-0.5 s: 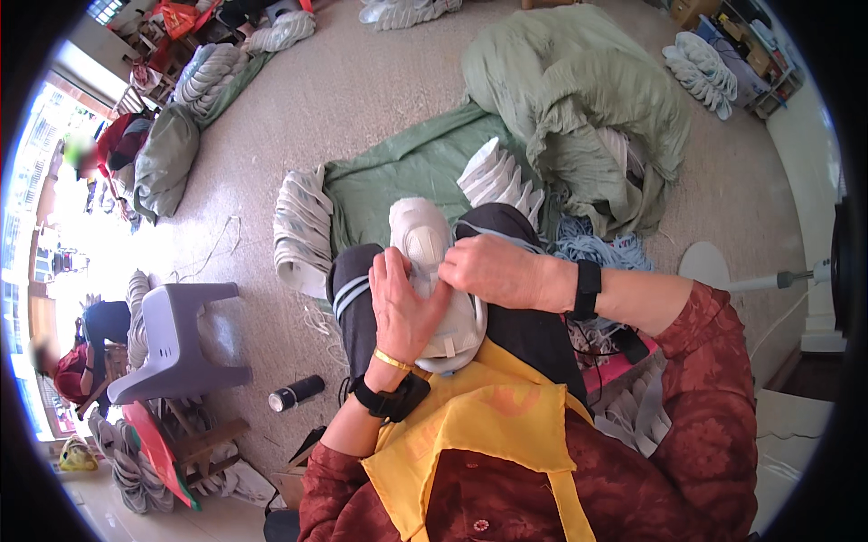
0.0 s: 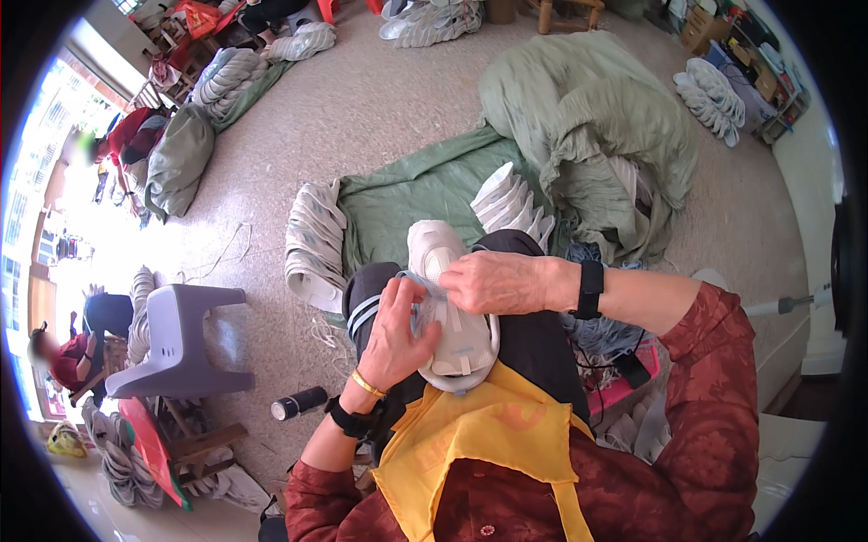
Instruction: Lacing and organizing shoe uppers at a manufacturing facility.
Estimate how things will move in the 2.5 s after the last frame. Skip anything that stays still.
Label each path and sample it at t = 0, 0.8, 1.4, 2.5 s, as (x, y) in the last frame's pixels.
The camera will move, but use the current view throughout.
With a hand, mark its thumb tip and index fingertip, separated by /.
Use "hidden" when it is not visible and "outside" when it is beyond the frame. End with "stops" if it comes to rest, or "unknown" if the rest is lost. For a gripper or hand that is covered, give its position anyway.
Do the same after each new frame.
left hand: (432, 321)/(423, 294) (429, 309)/(422, 287) (429, 303)/(432, 285) (429, 301)/(433, 290)
right hand: (474, 295)/(470, 290) (446, 296)/(449, 284) (450, 294)/(452, 281) (448, 301)/(453, 293)

